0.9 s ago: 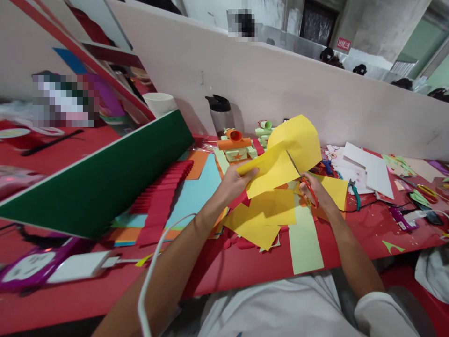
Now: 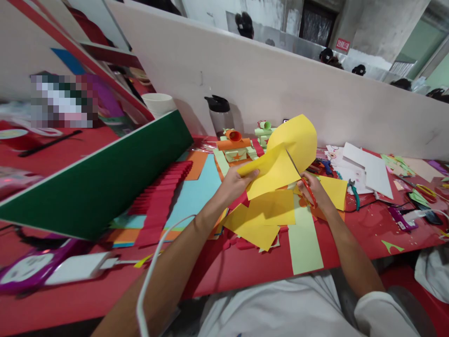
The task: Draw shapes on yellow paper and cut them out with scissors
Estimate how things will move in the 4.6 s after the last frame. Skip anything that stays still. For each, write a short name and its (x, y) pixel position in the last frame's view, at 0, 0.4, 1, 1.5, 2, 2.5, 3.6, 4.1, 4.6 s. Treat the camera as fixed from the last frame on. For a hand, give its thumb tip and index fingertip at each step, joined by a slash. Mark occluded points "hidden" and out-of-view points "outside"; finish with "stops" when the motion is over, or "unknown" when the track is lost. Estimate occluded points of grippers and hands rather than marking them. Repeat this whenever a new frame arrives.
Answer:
large yellow paper sheet: (283, 155) (284, 159) (285, 159) (285, 163) (284, 164) (284, 164) (277, 173) (275, 174) (269, 173)
left hand: (263, 171)/(262, 170) (266, 174)/(263, 173) (266, 174)/(262, 175) (268, 177)/(263, 177) (269, 178)/(267, 176) (269, 178)/(267, 175) (270, 183)/(268, 180) (264, 181)/(266, 172) (236, 153)/(250, 150)

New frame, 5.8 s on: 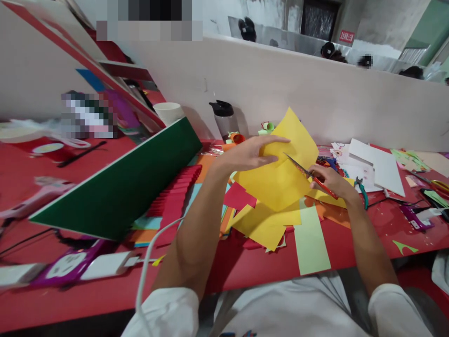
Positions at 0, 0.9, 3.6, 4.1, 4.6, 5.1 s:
red-handled scissors: (310, 175) (297, 181) (296, 181) (297, 179) stops
large yellow paper sheet: (282, 165) (269, 169) (272, 153) (278, 153) (279, 154) (292, 152)
left hand: (283, 162)/(289, 144) (278, 160)/(284, 145) (278, 151)/(285, 137) (278, 152)/(286, 139) (282, 156)/(289, 141) (283, 157)/(290, 144)
right hand: (305, 184)/(307, 180) (289, 190)/(295, 186) (287, 186)/(291, 184) (289, 185)/(293, 185) (291, 185)/(295, 183) (290, 184)/(298, 185)

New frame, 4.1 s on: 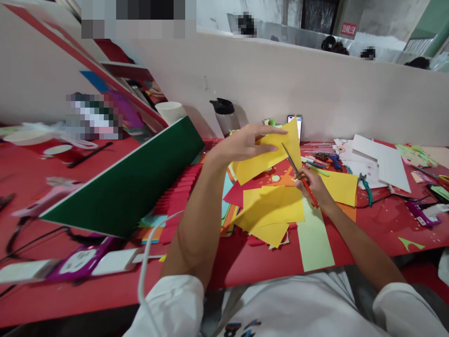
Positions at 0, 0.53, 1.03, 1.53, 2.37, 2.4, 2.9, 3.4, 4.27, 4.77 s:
large yellow paper sheet: (279, 150) (281, 150) (294, 148) (292, 155) (295, 155) (295, 155) (292, 157) (293, 160) stops
left hand: (279, 148)/(288, 135) (284, 152)/(290, 137) (284, 153)/(291, 140) (282, 154)/(294, 144) (287, 162)/(296, 150) (288, 162)/(296, 150) (285, 159)/(295, 152) (287, 165)/(297, 156) (288, 163)/(298, 157) (289, 167)/(300, 160)

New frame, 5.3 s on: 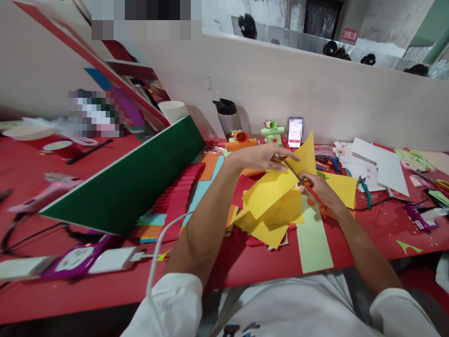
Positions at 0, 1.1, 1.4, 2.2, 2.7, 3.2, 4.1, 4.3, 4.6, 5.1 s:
red-handled scissors: hidden (302, 181) (319, 187) (333, 200) (333, 200) (333, 200) hidden hidden hidden hidden
large yellow paper sheet: (298, 161) (301, 160) (288, 163) (310, 175) (336, 174) (341, 182) (338, 201) stops
narrow yellow paper piece: hidden hidden (258, 186) (274, 176) (256, 176) (271, 177) (254, 185) stops
yellow paper rectangle: (279, 209) (279, 209) (279, 209) (279, 209) (279, 209) (279, 209) (279, 212) (278, 210) (277, 209) (287, 201)
left hand: (289, 170)/(299, 164) (286, 169)/(296, 160) (277, 164)/(286, 156) (283, 163)/(291, 163) (264, 161)/(272, 153) (274, 165)/(288, 162) (271, 204)/(275, 185) (269, 199)/(274, 186) (270, 196)/(274, 187) (279, 178)/(274, 176)

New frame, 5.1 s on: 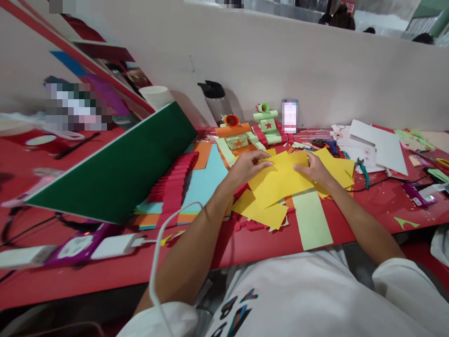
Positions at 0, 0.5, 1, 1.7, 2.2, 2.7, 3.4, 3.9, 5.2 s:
yellow paper rectangle: (280, 178) (286, 161) (285, 167) (287, 166) (289, 164) (302, 151) (286, 151) (289, 159) (290, 183)
left hand: (274, 161)/(270, 160) (276, 157)/(270, 155) (275, 153)/(275, 152) (278, 156)/(278, 151) (281, 157)/(273, 146) (288, 164)/(282, 165) (276, 151)/(265, 162) (278, 153)/(271, 162) (286, 179)/(279, 176)
right hand: (291, 167)/(293, 156) (299, 157)/(301, 151) (293, 160)/(298, 156) (292, 159)/(296, 156) (294, 158)/(297, 155) (311, 146)/(313, 145) (301, 156)/(304, 149) (295, 161)/(295, 156) (300, 168)/(299, 167)

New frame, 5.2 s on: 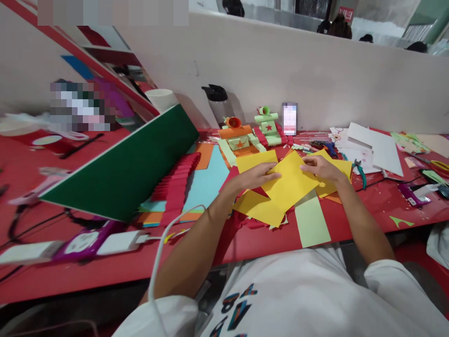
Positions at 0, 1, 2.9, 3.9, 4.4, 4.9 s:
red-handled scissors: hidden hidden (328, 172) (328, 167) (332, 151) (318, 148)
yellow paper rectangle: (289, 181) (283, 159) hidden (273, 155) (272, 153) (269, 147)
left hand: (286, 179)/(278, 176) (281, 161)/(276, 161) unknown
right hand: (298, 168)/(298, 168) (305, 150)/(307, 155) (328, 170)/(321, 161) (333, 175)/(329, 165) (336, 158)/(335, 144) (314, 151)/(312, 145)

